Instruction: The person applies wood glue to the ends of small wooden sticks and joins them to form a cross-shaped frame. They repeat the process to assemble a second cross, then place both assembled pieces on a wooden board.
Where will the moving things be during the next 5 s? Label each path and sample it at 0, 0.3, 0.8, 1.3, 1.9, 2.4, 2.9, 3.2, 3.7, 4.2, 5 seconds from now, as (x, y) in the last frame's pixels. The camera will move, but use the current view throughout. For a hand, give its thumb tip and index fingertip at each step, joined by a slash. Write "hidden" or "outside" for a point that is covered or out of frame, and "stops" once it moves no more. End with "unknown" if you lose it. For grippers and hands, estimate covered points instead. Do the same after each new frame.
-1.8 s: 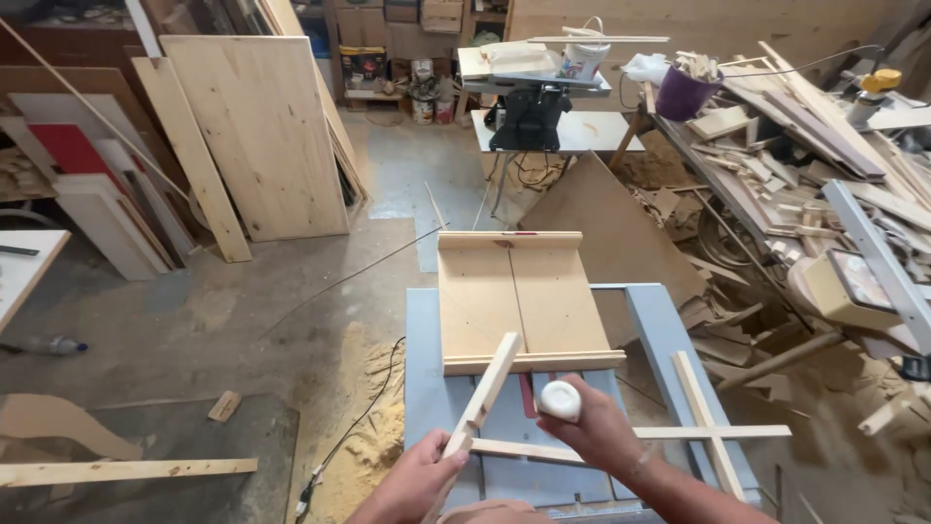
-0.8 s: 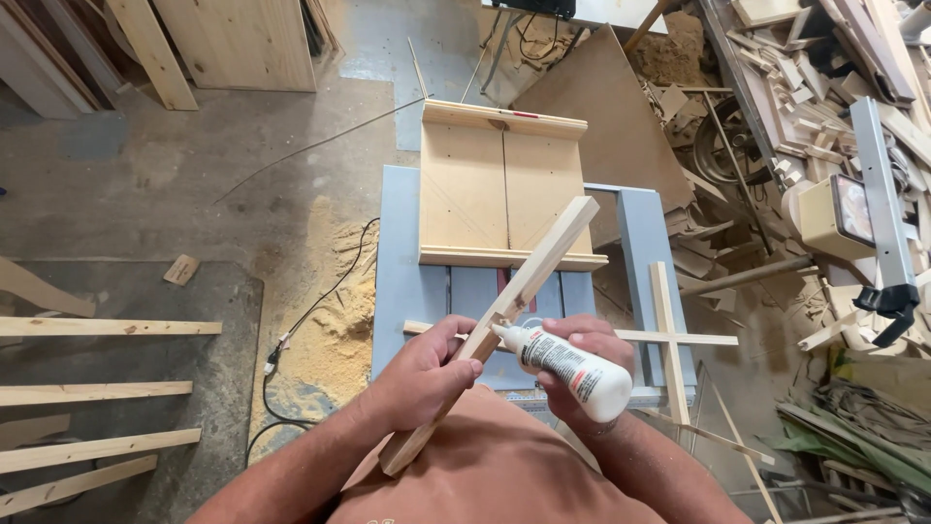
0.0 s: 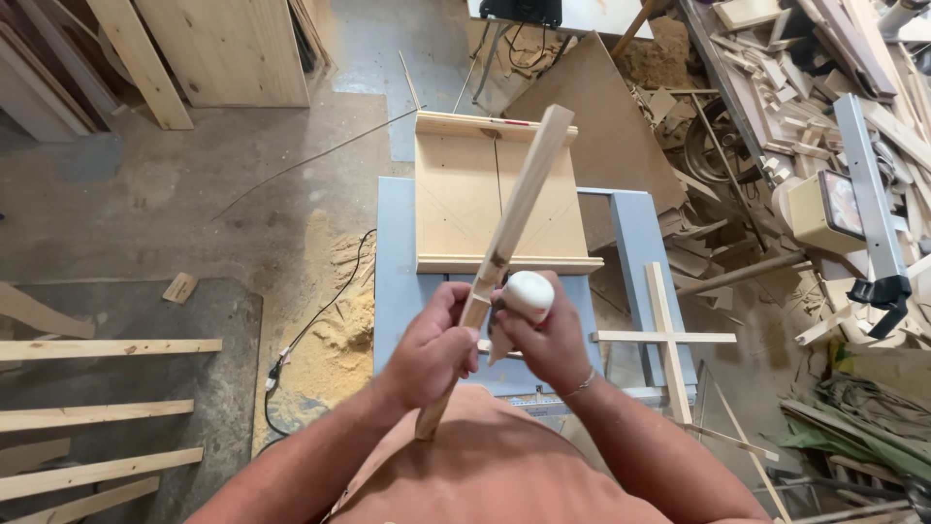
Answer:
white glue bottle: (524, 300) (516, 295) (523, 259) (571, 242) (612, 255) (603, 302) (599, 320) (602, 321) (612, 325) (627, 319) (654, 314)
notched wooden stick with dark knot: (487, 284) (490, 287) (451, 274) (397, 304) (426, 315) (494, 307) (519, 299) (520, 296) (527, 289) (535, 287) (549, 297)
left hand: (472, 334)/(485, 302) (480, 329)/(491, 303) (446, 296)/(455, 281) (395, 328)/(400, 319) (428, 333)/(425, 323) (499, 330)/(491, 315) (519, 326)/(510, 309) (523, 324)/(511, 307) (525, 321)/(516, 301) (530, 323)/(525, 300) (550, 334)/(539, 302)
right hand: (507, 315)/(525, 290) (498, 306)/(509, 280) (505, 282)/(509, 278) (548, 257)/(563, 240) (576, 261)/(598, 236) (579, 317)/(597, 283) (570, 334)/(595, 301) (573, 334)/(597, 304) (582, 338)/(603, 304) (599, 330)/(621, 297) (633, 331)/(648, 292)

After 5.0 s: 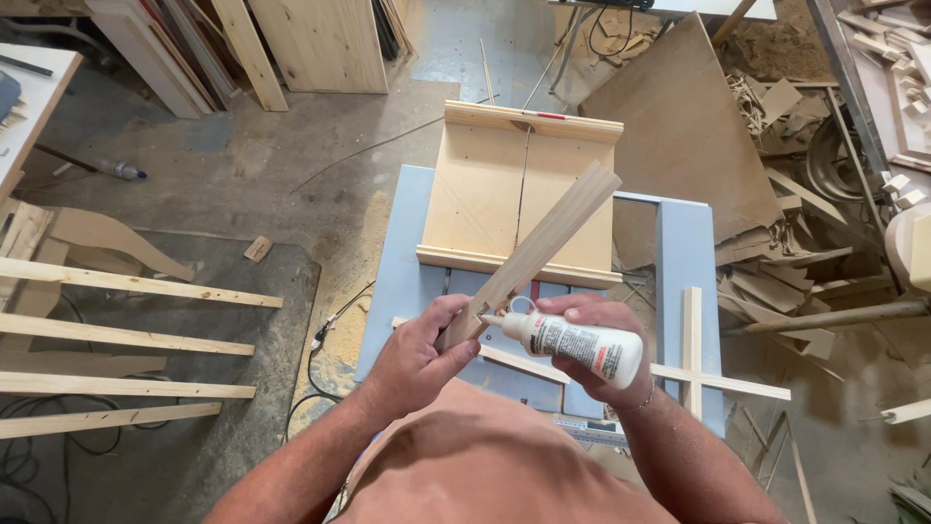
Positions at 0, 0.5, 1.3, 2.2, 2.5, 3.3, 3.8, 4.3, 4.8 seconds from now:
white glue bottle: (576, 345) (577, 344) (568, 352) (582, 350) (576, 357) (538, 369) (533, 372) (530, 375) (550, 355)
notched wooden stick with dark knot: (484, 306) (483, 304) (483, 308) (484, 303) (486, 305) (483, 305) (486, 309) (483, 313) (466, 304)
left hand: (475, 346)/(474, 310) (475, 344)/(474, 306) (474, 346)/(474, 308) (473, 345)/(474, 307) (476, 343)/(477, 308) (477, 341)/(479, 309) (484, 342)/(484, 308) (480, 331)/(494, 311) (455, 315)/(480, 307)
right hand: (550, 359)/(573, 319) (550, 357)/(572, 319) (536, 367)/(559, 329) (546, 365)/(570, 327) (543, 370)/(567, 333) (515, 373)/(541, 342) (516, 375)/(526, 358) (523, 384)/(534, 362) (518, 359)/(557, 328)

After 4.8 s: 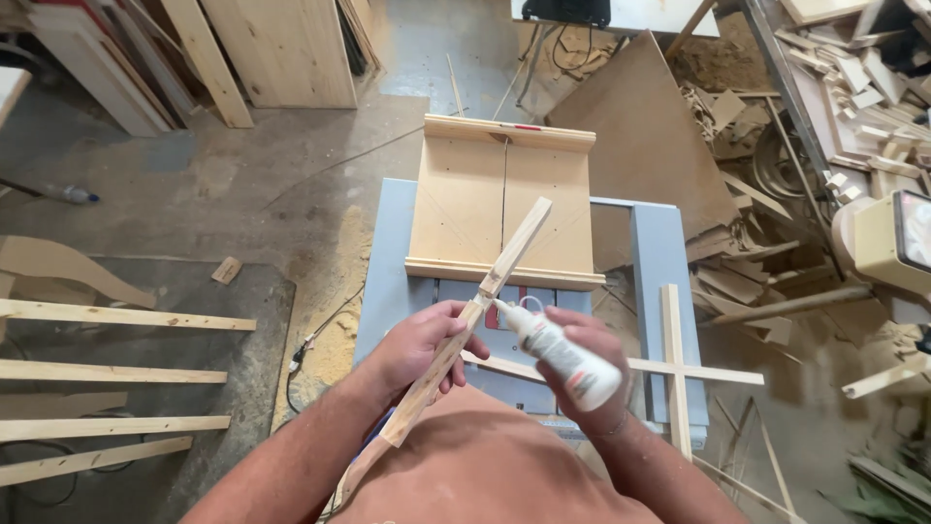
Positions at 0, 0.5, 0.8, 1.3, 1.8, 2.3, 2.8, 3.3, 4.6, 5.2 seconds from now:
white glue bottle: (563, 357) (490, 349) (465, 343) (484, 345) (486, 371) (486, 373) (464, 366) (463, 373) (569, 382) (602, 383)
notched wooden stick with dark knot: (471, 313) (425, 295) (404, 288) (413, 285) (424, 290) (417, 292) (407, 307) (396, 312) (375, 279) (375, 270)
notched wooden stick: (492, 362) (492, 362) (492, 362) (492, 362) (492, 362) (492, 362) (492, 362) (492, 362) (492, 362) (506, 335)
left hand: (463, 324)/(484, 315) (436, 314)/(456, 300) (417, 303)/(443, 295) (416, 323)/(445, 293) (417, 338)/(449, 304) (420, 328)/(452, 300) (414, 331)/(445, 312) (404, 330)/(438, 315) (379, 293)/(368, 286) (479, 342)/(477, 339)
right hand: (531, 363)/(568, 330) (468, 354)/(493, 326) (448, 350)/(466, 321) (459, 356)/(487, 319) (465, 385)/(475, 346) (462, 383)/(478, 347) (444, 375)/(453, 341) (443, 379)/(452, 347) (560, 383)/(588, 368) (589, 384)/(621, 367)

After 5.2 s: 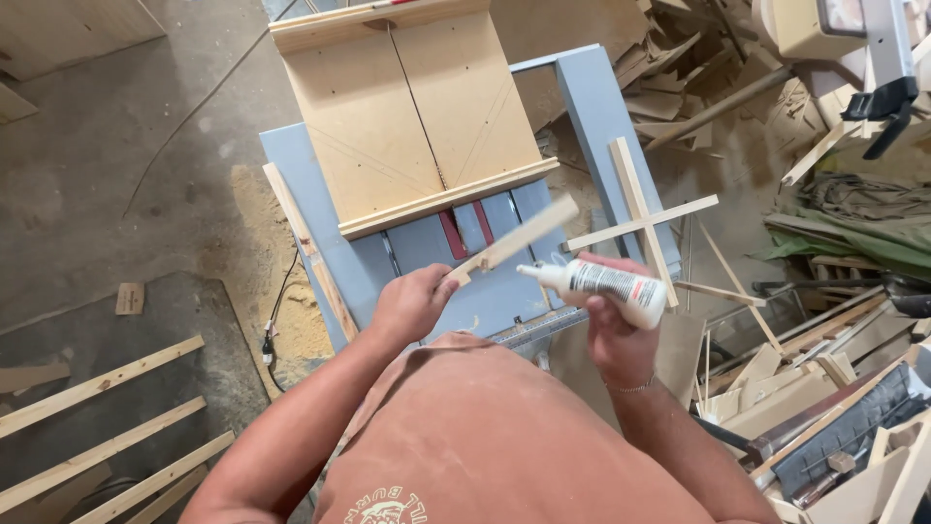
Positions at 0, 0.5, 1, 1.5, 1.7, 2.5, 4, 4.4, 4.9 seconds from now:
white glue bottle: (605, 288) (546, 328) (535, 328) (540, 324) (547, 317) (525, 338) (563, 335) (583, 324) (590, 328)
notched wooden stick: (480, 263) (468, 274) (451, 273) (456, 265) (456, 264) (460, 260) (471, 274) (474, 276) (486, 281)
left hand: (456, 283)/(451, 277) (458, 315)/(465, 284) (454, 316)/(459, 280) (455, 311)/(459, 271) (455, 310)/(459, 270) (458, 308)/(461, 267) (456, 323)/(464, 274) (459, 327)/(465, 273) (466, 330)/(473, 274)
right hand: (594, 295)/(618, 264) (513, 342)/(548, 302) (507, 340)/(532, 306) (511, 335)/(541, 298) (520, 333)/(549, 291) (505, 349)/(521, 323) (532, 351)/(557, 310) (561, 344)/(587, 300) (572, 348)/(591, 301)

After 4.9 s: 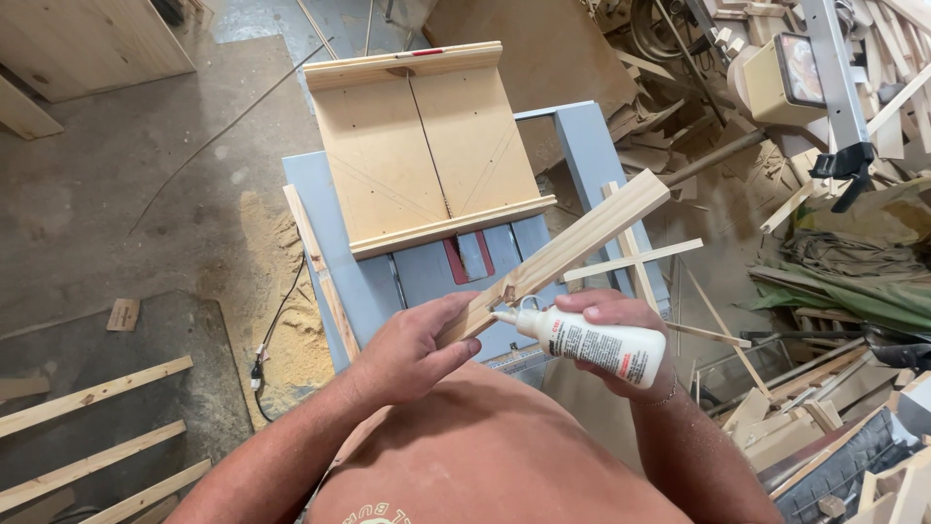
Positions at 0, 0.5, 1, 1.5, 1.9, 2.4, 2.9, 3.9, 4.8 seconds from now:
white glue bottle: (594, 342) (583, 350) (538, 345) (532, 347) (532, 342) (563, 352) (686, 340) (757, 325) (483, 315)
notched wooden stick: (502, 294) (498, 291) (484, 277) (483, 273) (485, 276) (482, 273) (475, 294) (480, 276) (480, 276)
pale wooden cross stick: (634, 259) (634, 259) (634, 259) (634, 259) (634, 259) (634, 259) (634, 259) (658, 256) (638, 258)
left hand: (478, 344)/(485, 294) (476, 342)/(483, 294) (482, 317)/(487, 270) (487, 314)/(485, 264) (489, 317)/(488, 266) (464, 313)/(479, 281) (448, 329)/(446, 304) (582, 293)/(586, 269) (483, 342)/(478, 342)
right hand: (576, 362)/(595, 317) (554, 370)/(577, 326) (522, 351)/(541, 336) (523, 349)/(532, 338) (526, 346)/(529, 332) (546, 352)/(568, 335) (666, 341)/(697, 324) (760, 327)/(756, 319) (482, 309)/(480, 305)

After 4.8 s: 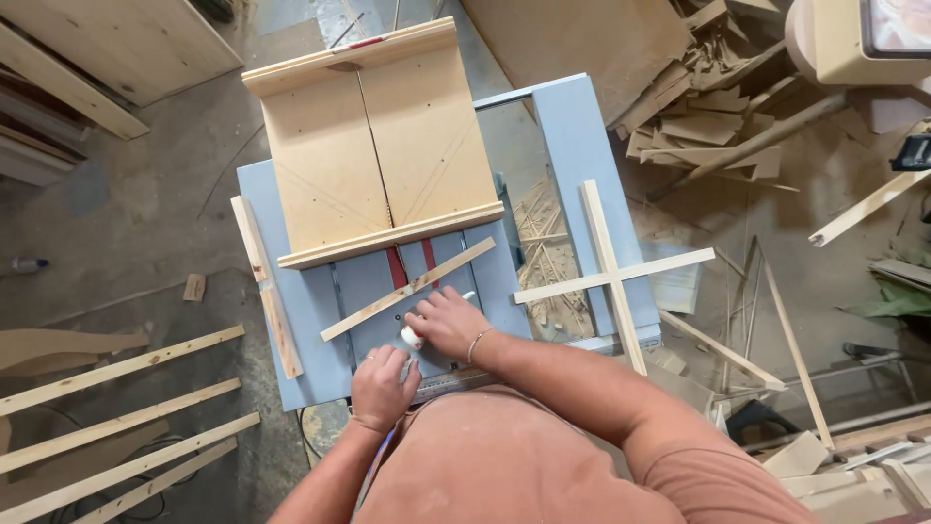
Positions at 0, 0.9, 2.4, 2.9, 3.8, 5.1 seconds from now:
white glue bottle: (413, 335) (436, 301) (422, 313) stops
pale wooden cross stick: (612, 277) (615, 275) (594, 303) (606, 307) (599, 308) (614, 280)
pale wooden cross stick: (614, 277) (616, 277) (610, 304) (620, 312) (598, 314) (459, 301)
left hand: (414, 362)/(407, 362) (439, 306)/(438, 295) (597, 293)/(582, 325) (616, 298)/(593, 324) (603, 295)/(580, 307) (447, 342)/(436, 329)
right hand: (420, 326)/(418, 321) (608, 317)/(629, 309) (621, 293)/(596, 333) (604, 318)/(621, 347) (591, 331)/(609, 326) (609, 303)/(632, 288)

